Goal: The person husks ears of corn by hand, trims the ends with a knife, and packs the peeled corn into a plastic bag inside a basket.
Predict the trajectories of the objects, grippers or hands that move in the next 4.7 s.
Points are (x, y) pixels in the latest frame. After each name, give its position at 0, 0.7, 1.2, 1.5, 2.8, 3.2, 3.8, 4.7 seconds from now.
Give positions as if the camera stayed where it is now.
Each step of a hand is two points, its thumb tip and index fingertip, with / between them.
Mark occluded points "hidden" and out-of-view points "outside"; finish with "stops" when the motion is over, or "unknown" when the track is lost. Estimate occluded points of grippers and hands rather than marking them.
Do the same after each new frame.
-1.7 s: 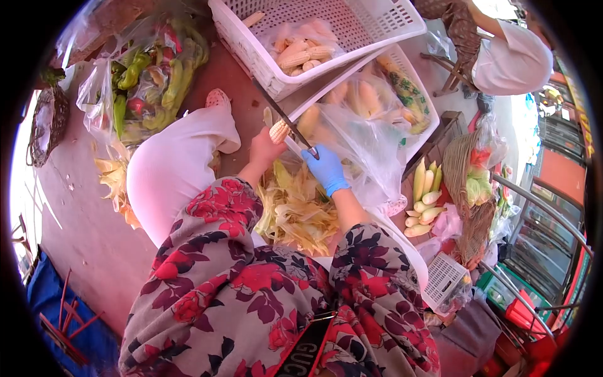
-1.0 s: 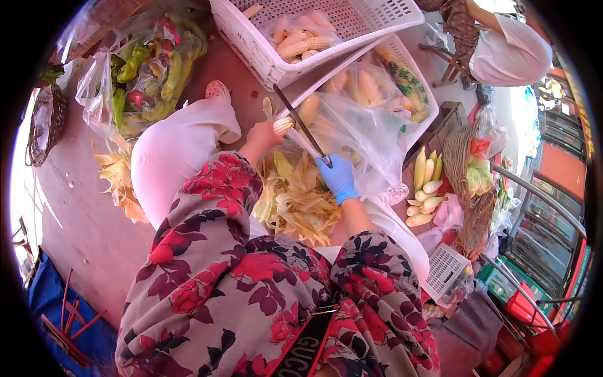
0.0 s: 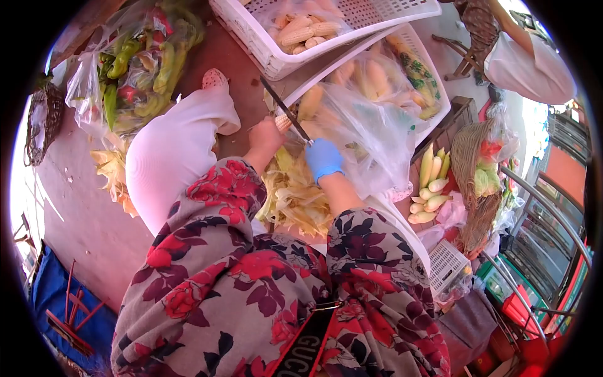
long dark knife: (285, 110) (308, 88) (489, 241) hidden hidden hidden hidden hidden
plump peeled corn ear: (281, 123) (268, 119) (301, 158) (382, 187) (425, 244) (383, 269) (358, 234) (371, 242)
left hand: (282, 136)/(271, 125) (277, 132)/(266, 119) (314, 156)/(311, 147) (382, 203)/(390, 171) (412, 238)/(442, 246) (368, 263)/(398, 272) (349, 241)/(373, 244) (361, 235)/(387, 242)
right hand: (310, 145)/(313, 148) (324, 133)/(331, 140) (461, 261)/(457, 262) (392, 248)/(389, 250) (436, 271)/(458, 255) (389, 275)/(404, 258) (378, 227)/(377, 223) (388, 266)/(389, 223)

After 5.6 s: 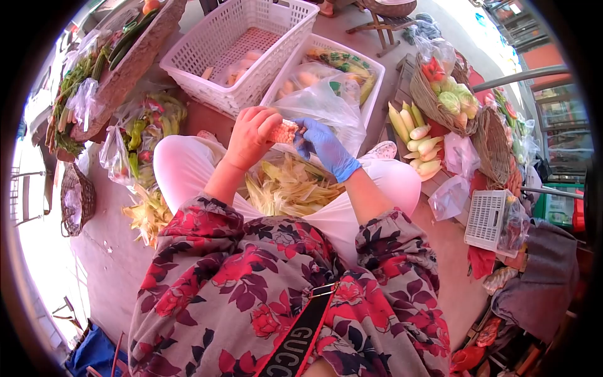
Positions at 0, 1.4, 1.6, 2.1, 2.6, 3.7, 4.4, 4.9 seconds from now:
plump peeled corn ear: (279, 132) (279, 131) (271, 128) (281, 138) (285, 144) (270, 131) (258, 63) (256, 48)
left hand: (275, 134)/(281, 118) (278, 135)/(279, 118) (271, 131)/(269, 112) (276, 136)/(281, 123) (281, 142)/(285, 130) (280, 141)/(276, 125) (244, 50)/(236, 55) (250, 58)/(248, 59)
right hand: (302, 130)/(291, 129) (297, 141)/(292, 138) (300, 146)/(291, 149) (291, 137)/(286, 133) (302, 134)/(295, 140) (284, 151)/(288, 119) (303, 123)/(304, 106) (304, 108)/(304, 101)

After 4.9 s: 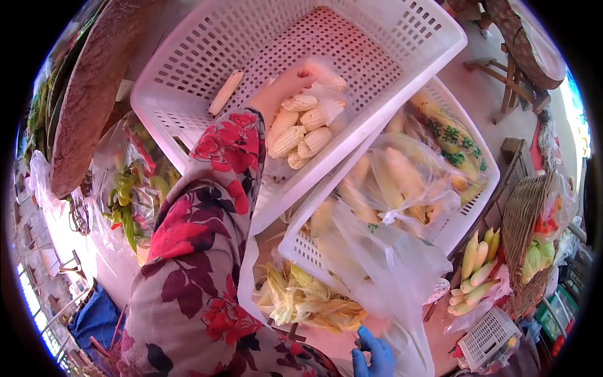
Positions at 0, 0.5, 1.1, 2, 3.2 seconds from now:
slender peeled corn ear: (225, 92) (226, 89) (307, 67) (274, 91) (289, 82)
left hand: (307, 82)/(303, 80) (237, 91)/(229, 81) (294, 84)/(301, 68) (272, 93)/(275, 93) (296, 82)/(285, 81)
right hand: (359, 349)/(367, 331) (358, 338)/(363, 320) (358, 336)/(364, 319) (355, 338)/(360, 320) (349, 338)/(354, 321)

